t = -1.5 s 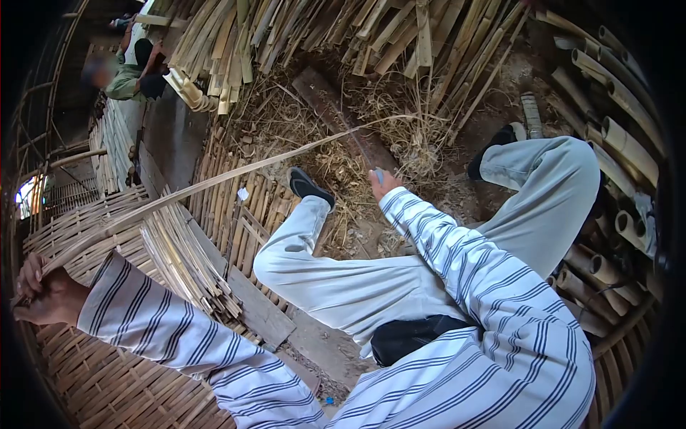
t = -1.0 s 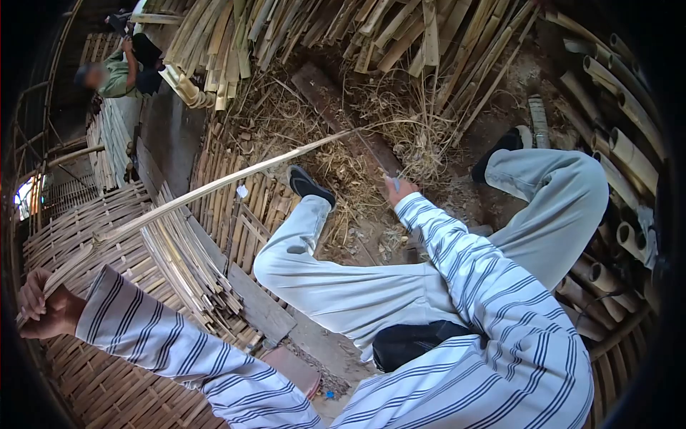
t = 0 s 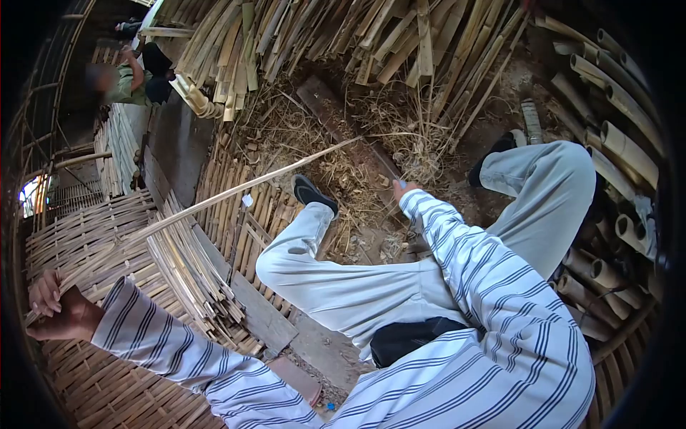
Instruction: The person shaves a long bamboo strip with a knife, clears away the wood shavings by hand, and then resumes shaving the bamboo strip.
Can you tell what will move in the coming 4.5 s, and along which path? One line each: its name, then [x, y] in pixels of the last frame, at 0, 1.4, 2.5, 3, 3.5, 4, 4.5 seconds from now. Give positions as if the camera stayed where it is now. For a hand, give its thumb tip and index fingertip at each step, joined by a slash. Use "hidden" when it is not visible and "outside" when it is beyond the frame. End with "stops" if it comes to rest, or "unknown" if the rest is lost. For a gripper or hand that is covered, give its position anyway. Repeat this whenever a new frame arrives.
long flat bamboo strip: [199, 206] [203, 292] [214, 267] [217, 251] [228, 236] [230, 245] [229, 251]
long knife with pale grey handle: [379, 161] [388, 154] [392, 127] [382, 143] [339, 191] [342, 169] [363, 169]
right hand: [393, 181]/[410, 186] [396, 152]/[406, 165] [411, 175]/[425, 162] [398, 175]/[404, 181] [359, 213]/[364, 217] [360, 202]/[368, 210] [372, 196]/[380, 206]

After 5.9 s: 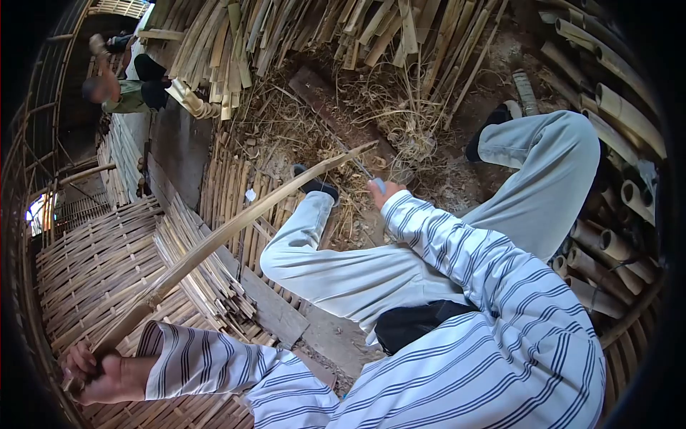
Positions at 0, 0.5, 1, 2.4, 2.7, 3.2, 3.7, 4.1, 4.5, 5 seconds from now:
long flat bamboo strip: [217, 238] [222, 232] [224, 228] [219, 220] [224, 214] [217, 219] [204, 230] [174, 222] [164, 213] [159, 215]
long knife with pale grey handle: [352, 157] [345, 156] [305, 170] [366, 150] [351, 159] [358, 163] [389, 159] [386, 150] [337, 149] [327, 160]
left hand: [70, 375]/[79, 374] [70, 369]/[76, 365] [66, 364]/[74, 367] [60, 352]/[62, 328] [59, 350]/[62, 326] [68, 362]/[63, 325] [58, 355]/[60, 350] [43, 355]/[40, 318] unknown
right hand: [366, 185]/[378, 189] [362, 179]/[373, 185] [338, 198]/[353, 196] [377, 177]/[393, 181] [371, 185]/[386, 184] [376, 189]/[391, 189] [400, 190]/[418, 185] [388, 177]/[407, 179] [355, 189]/[371, 185] [338, 190]/[349, 187]

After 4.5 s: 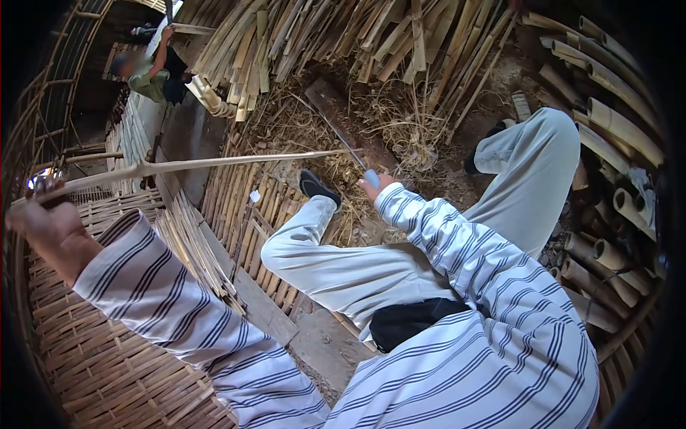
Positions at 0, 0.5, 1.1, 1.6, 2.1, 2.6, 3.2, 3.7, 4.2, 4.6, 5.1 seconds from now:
long flat bamboo strip: [188, 165] [186, 159] [198, 170] [209, 198] [367, 106] [416, 96] [459, 48] [479, 39] [476, 60] [449, 71] [335, 43]
long knife with pale grey handle: [346, 147] [339, 147] [361, 177] [350, 155] [523, 16] [523, 20] [526, 5] [524, 14] [527, 18] [506, 12] [445, 13]
left hand: [19, 221]/[39, 189] [15, 182]/[31, 163] [19, 227]/[40, 198] [64, 322]/[73, 317] [177, 247]/[180, 252] [232, 210]/[235, 209] [428, 24]/[414, 13] [429, 33]/[435, 33] [236, 39]/[226, 40] [350, 1]/outside outside
right hand: [360, 184]/[374, 185] [347, 172]/[356, 176] [368, 195]/[383, 208] [351, 186]/[358, 198] [499, 29]/[476, 26] [511, 38]/[497, 36] [493, 13]/[483, 16] [486, 20]/[486, 25] [492, 24]/[490, 29] [465, 29]/[460, 29] [416, 41]/[421, 44]

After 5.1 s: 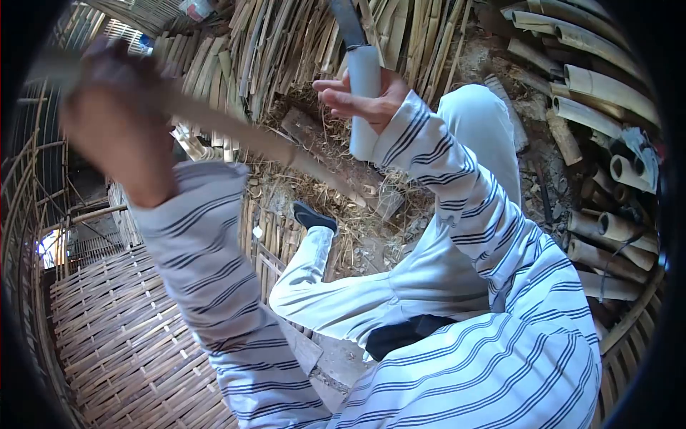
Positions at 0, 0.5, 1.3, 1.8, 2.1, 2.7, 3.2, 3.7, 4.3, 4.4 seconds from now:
long flat bamboo strip: [241, 132] [177, 200] [160, 201] [155, 193] [159, 197] [161, 198] [155, 187] [138, 185] [141, 162] [145, 162]
long knife with pale grey handle: [355, 41] [418, 35] [443, 32] [370, 57] [327, 115] [324, 120] [288, 124] [194, 109] [194, 97] [197, 96]
left hand: [111, 54]/[114, 38] [40, 241]/[38, 237] [47, 211]/[50, 209] [28, 211]/[39, 190] [32, 230]/[45, 228] [27, 197]/[44, 209] [28, 178]/[41, 196] [22, 177]/[37, 194] [21, 147]/[34, 167] [23, 147]/[35, 168]
right hand: [327, 91]/[341, 85] [395, 53]/[386, 59] [411, 58]/[413, 66] [367, 106]/[375, 106] [342, 149]/[354, 159] [338, 154]/[352, 163] [323, 185]/[330, 168] [249, 169]/[247, 153] [261, 163]/[261, 144] [264, 162]/[263, 142]

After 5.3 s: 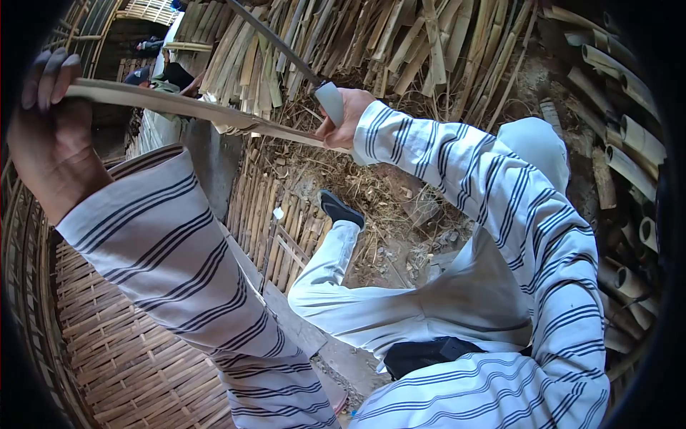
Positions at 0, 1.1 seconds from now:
right hand: [331, 139]/[329, 117] [298, 123]/[314, 100]

